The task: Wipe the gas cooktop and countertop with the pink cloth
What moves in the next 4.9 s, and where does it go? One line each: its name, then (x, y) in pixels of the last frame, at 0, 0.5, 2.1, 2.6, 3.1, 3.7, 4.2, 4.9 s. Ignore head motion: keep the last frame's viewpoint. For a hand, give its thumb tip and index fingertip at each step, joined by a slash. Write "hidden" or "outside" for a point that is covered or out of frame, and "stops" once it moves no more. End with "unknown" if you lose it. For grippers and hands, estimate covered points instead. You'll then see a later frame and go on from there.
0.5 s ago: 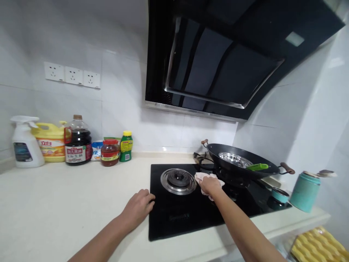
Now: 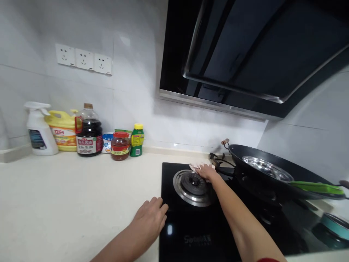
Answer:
pink cloth: (201, 169) hidden (207, 174) (192, 180) (170, 189) (197, 249) (185, 231) (211, 212)
left hand: (164, 214)/(166, 213) (160, 200)/(162, 201) (165, 207)/(166, 209) (163, 207)/(164, 208) (157, 198)/(158, 198) (157, 200)/(158, 200) stops

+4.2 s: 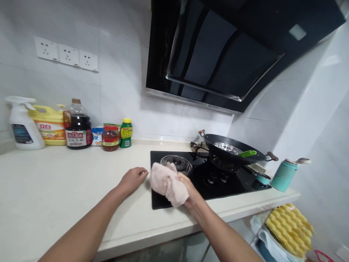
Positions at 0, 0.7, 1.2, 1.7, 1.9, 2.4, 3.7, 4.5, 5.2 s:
pink cloth: (168, 183) (187, 177) (185, 185) (162, 189) (171, 196) (199, 160) (202, 190) (210, 166) (218, 174)
left hand: (146, 174)/(148, 175) (146, 174)/(148, 176) (148, 176)/(149, 178) (148, 175)/(149, 178) (148, 175)/(149, 178) (149, 176)/(149, 179) (149, 190)/(148, 189) (124, 204)/(123, 203) (126, 204)/(124, 201)
right hand: (169, 182)/(173, 187) (195, 173)/(197, 178) (185, 187)/(184, 175) (157, 197)/(156, 186) (170, 202)/(167, 195) (197, 158)/(199, 154) (204, 196)/(201, 190) (207, 160)/(209, 158) (218, 173)/(220, 172)

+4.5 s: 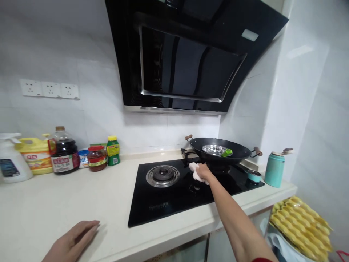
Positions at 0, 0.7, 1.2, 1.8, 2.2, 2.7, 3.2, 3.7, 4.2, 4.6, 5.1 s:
pink cloth: (197, 172) (204, 180) (217, 195) (197, 167) (196, 173) (197, 177) (185, 186) (168, 198) (162, 198) (175, 195) (148, 199)
right hand: (193, 166)/(195, 164) (204, 179)/(207, 177) (220, 182)/(219, 187) (199, 165)/(197, 157) (193, 168)/(195, 166) (190, 176)/(199, 172) unknown

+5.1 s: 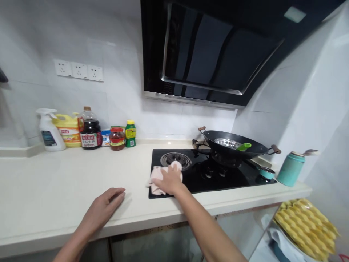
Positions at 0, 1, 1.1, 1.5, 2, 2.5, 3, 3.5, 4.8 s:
pink cloth: (164, 178) (228, 187) (235, 186) (246, 187) (168, 201) (156, 218) (179, 217) (211, 207) (37, 222)
left hand: (125, 194)/(126, 193) (126, 193)/(126, 192) (126, 193)/(126, 192) (127, 193)/(125, 192) (128, 194)/(127, 193) (159, 219)/(164, 198) (196, 232)/(199, 199) (223, 220)/(222, 199) (57, 177)/(40, 179)
right hand: (153, 180)/(162, 169) (228, 188)/(227, 179) (236, 187)/(236, 177) (244, 187)/(252, 185) (164, 210)/(172, 201) (155, 246)/(158, 199) (222, 183)/(220, 181) (225, 183)/(221, 184) (218, 188)/(219, 188)

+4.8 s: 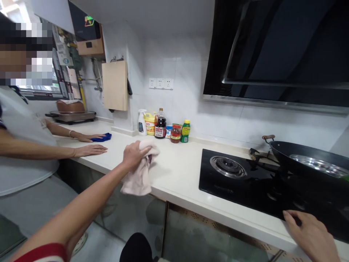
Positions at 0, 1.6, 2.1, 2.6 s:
pink cloth: (140, 169) (141, 168) (139, 166) (153, 160)
left hand: (149, 148)/(142, 147) (141, 171)/(138, 170) (154, 164)/(151, 157) (165, 154)/(163, 152)

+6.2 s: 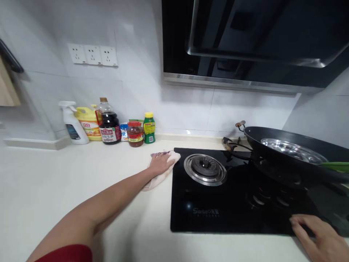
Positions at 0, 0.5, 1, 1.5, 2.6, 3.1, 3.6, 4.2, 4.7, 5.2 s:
pink cloth: (161, 167) (148, 226) (105, 194) (151, 169) (179, 193) (180, 155) (202, 159) (236, 165) (240, 173) (224, 197)
left hand: (174, 159)/(171, 155) (169, 220)/(168, 198) (124, 183)/(120, 171) (163, 161)/(158, 156) (189, 194)/(185, 179) (192, 146)/(186, 144) unknown
right hand: (295, 224)/(292, 223) (295, 227)/(288, 219) (292, 227)/(290, 224) (295, 225)/(292, 223) (307, 219)/(300, 219) (309, 220)/(306, 218) (309, 220)/(307, 217) (313, 218)/(309, 217) (314, 219)/(311, 218) (313, 221)/(308, 217)

